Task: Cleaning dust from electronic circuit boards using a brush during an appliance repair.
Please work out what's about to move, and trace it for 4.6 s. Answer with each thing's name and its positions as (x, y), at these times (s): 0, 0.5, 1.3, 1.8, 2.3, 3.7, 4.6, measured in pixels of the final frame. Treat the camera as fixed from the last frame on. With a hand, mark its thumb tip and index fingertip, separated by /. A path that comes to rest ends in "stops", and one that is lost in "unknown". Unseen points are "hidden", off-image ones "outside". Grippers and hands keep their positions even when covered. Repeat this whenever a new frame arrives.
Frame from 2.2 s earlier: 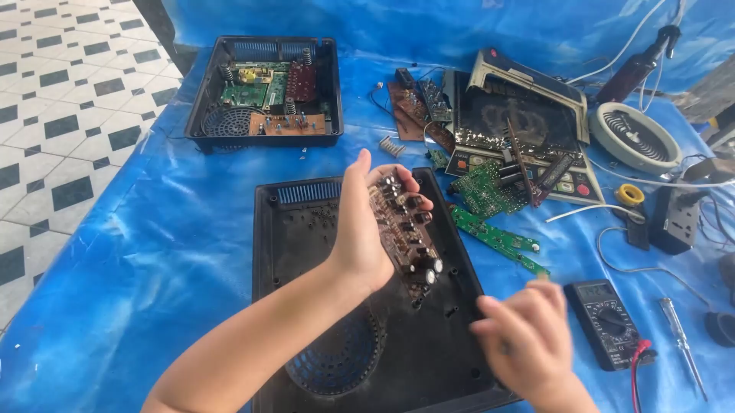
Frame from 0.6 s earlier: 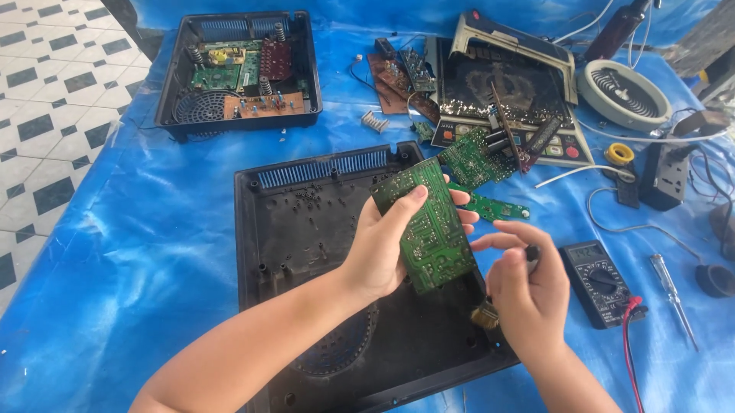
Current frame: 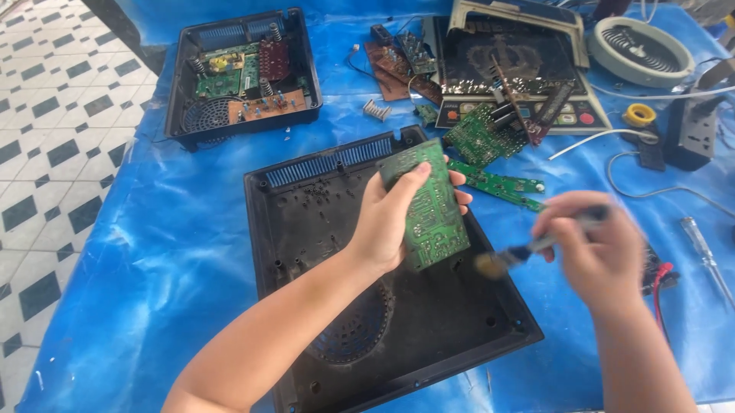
black-handled paintbrush: (540, 243) (541, 216) (525, 226) (513, 253) (515, 259) (489, 270) (506, 228)
left hand: (429, 166)/(447, 164) (391, 152)/(449, 152) (400, 153)/(442, 159) (388, 143)/(431, 163) (381, 142)/(438, 163) (404, 157)/(430, 166) (424, 164)/(443, 175)
right hand: (554, 217)/(553, 210) (583, 258)/(562, 247) (558, 284)/(539, 280) (566, 280)/(543, 269) (565, 278)/(540, 259) (533, 293)/(508, 298) (530, 268)/(503, 281)

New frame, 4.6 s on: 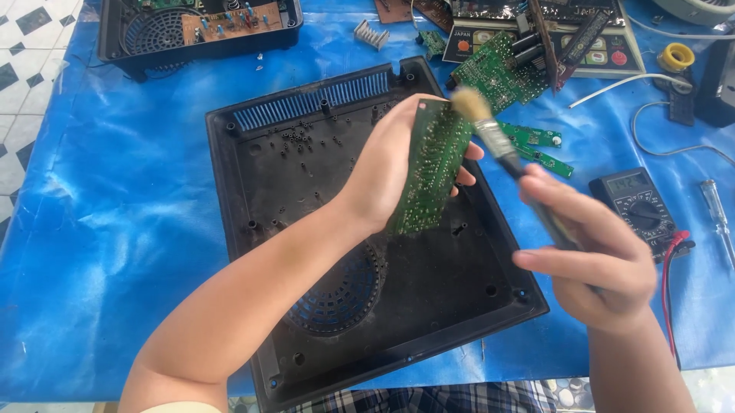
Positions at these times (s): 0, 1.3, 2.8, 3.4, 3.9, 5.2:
green rectangular circuit board with brown component side: (433, 168) (415, 152) (430, 167) (427, 166) (420, 157) (414, 149)
black-handled paintbrush: (531, 193) (520, 248) (540, 223) (541, 215) (528, 235) (492, 192)
left hand: (434, 105)/(456, 121) (402, 99)/(449, 105) (418, 77)/(471, 159) (419, 73)/(470, 149) (402, 67)/(454, 119) (383, 56)/(458, 109)
right hand: (555, 242)/(521, 258) (563, 267)/(541, 274) (581, 273)/(564, 280) (573, 247)/(565, 250) (570, 267)/(558, 256) (508, 233)/(485, 239)

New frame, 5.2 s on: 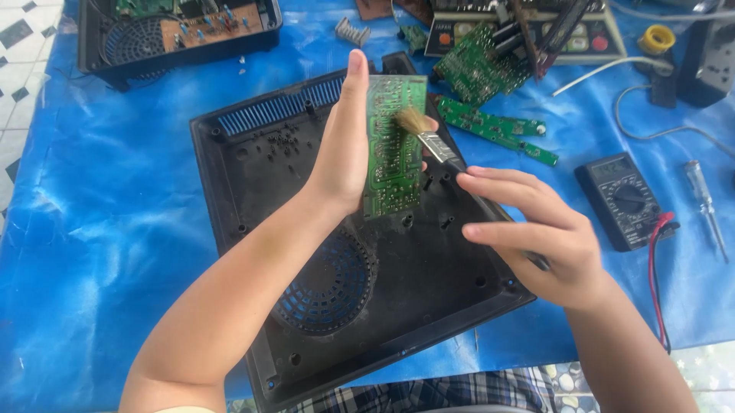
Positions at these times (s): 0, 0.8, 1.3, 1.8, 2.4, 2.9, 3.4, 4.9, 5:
green rectangular circuit board with brown component side: (395, 147) (374, 143) (371, 155) (385, 157) (391, 172) (401, 176) (405, 179) (393, 173) (392, 175)
black-handled paintbrush: (473, 186) (445, 229) (553, 157) (468, 237) (560, 193) (593, 137) (565, 208) (549, 109) (515, 139)
left hand: (358, 56)/(438, 105) (303, 58)/(374, 62) (285, 124)/(390, 76) (319, 110)/(391, 86) (337, 106)/(400, 95) (357, 98)/(421, 99) (359, 105)/(418, 100) (361, 104)/(407, 101) (352, 112)/(406, 106)
right hand: (492, 225)/(468, 232) (452, 271)/(393, 270) (602, 187)/(528, 181) (503, 352)/(449, 282) (608, 182)/(528, 208) (669, 99)/(629, 90) (574, 182)/(484, 231) (555, 133)/(524, 125) (533, 155)/(489, 175)

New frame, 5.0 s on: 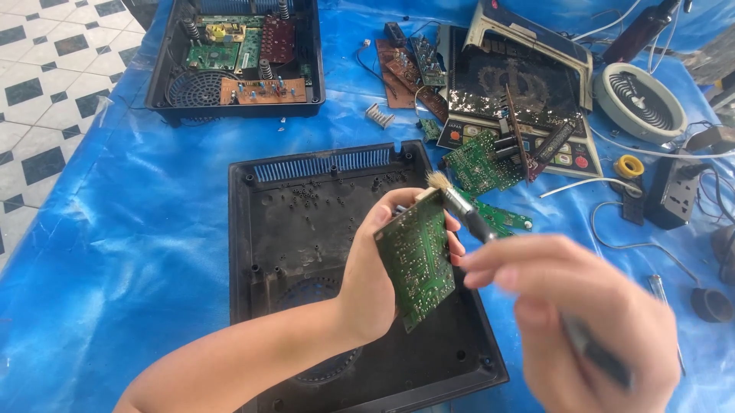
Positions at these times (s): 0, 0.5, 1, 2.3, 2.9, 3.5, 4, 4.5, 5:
green rectangular circuit board with brown component side: (416, 259) (412, 249) (414, 256) (413, 249) (414, 250) (407, 246) (409, 246) stops
black-handled paintbrush: (523, 270) (482, 320) (531, 287) (566, 234) (566, 232) (542, 237) (560, 268) (568, 239) (546, 272)
left hand: (393, 205)/(434, 206) (402, 208)/(421, 191) (385, 201)/(418, 193) (386, 195)/(421, 190) (394, 202)/(425, 194) (377, 185)/(442, 219) (377, 183)/(448, 235) (375, 182)/(438, 196) (377, 182)/(439, 201)
right hand: (534, 284)/(502, 290) (523, 393)/(487, 352) (552, 294)/(517, 294) (623, 210)/(593, 216) (609, 236)/(591, 224) (566, 224)/(550, 223) (632, 262)/(607, 254) (591, 229)/(578, 213) (555, 272)/(547, 255)

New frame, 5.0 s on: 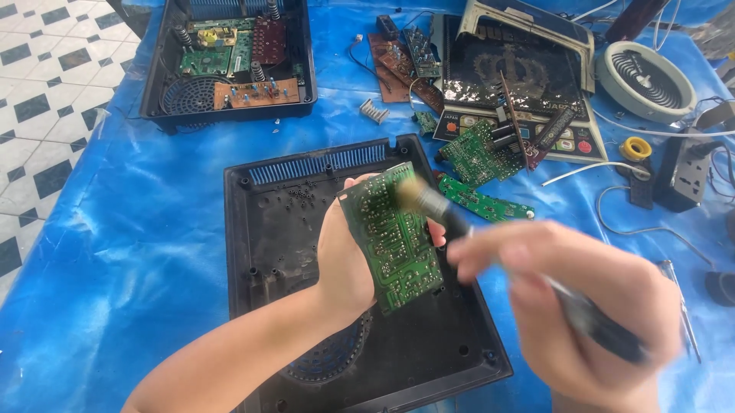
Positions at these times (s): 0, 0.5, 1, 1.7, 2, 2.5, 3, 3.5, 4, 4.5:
green rectangular circuit board with brown component side: (393, 239) (385, 230) (384, 227) outside outside (423, 385) (377, 344) (355, 370) (349, 378) (349, 378)
black-handled paintbrush: (517, 266) (486, 269) (518, 282) outside outside outside (515, 388) outside outside outside
left hand: (354, 180)/(418, 196) (371, 180)/(391, 189) (376, 185)/(382, 179) outside/(341, 394) outside/(381, 385) (389, 350)/(408, 292) (349, 324)/(351, 287) (317, 371)/(308, 328) (292, 369)/(317, 334) (294, 367)/(316, 332)
right hand: (526, 266)/(516, 248) (503, 304)/(487, 275) (543, 307)/(519, 269) outside outside outside outside outside outside outside

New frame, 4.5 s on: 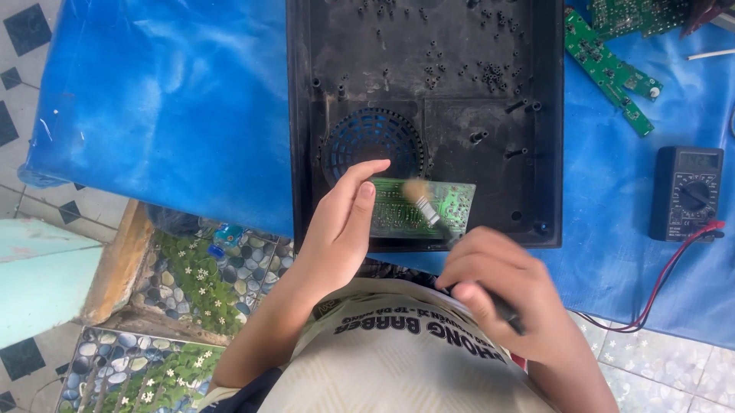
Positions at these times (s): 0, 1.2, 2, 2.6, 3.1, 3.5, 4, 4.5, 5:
green rectangular circuit board with brown component side: (418, 209) (427, 208) (429, 207) stops
black-handled paintbrush: (462, 255) (492, 281) (527, 289) (537, 295) (527, 256) (545, 300) (518, 253) (532, 266) (525, 301)
left hand: (371, 185)/(387, 160) (377, 183)/(402, 173) (385, 183)/(407, 179) (382, 181)/(405, 181) (385, 182)/(406, 181) stops
right hand: (459, 288)/(442, 290) (524, 313)/(476, 308) (591, 310)/(525, 322) (561, 317)/(527, 337) (516, 284)/(505, 308) (583, 324)/(528, 341) (509, 287)/(488, 298) (534, 299)/(504, 311) (547, 310)/(512, 345)

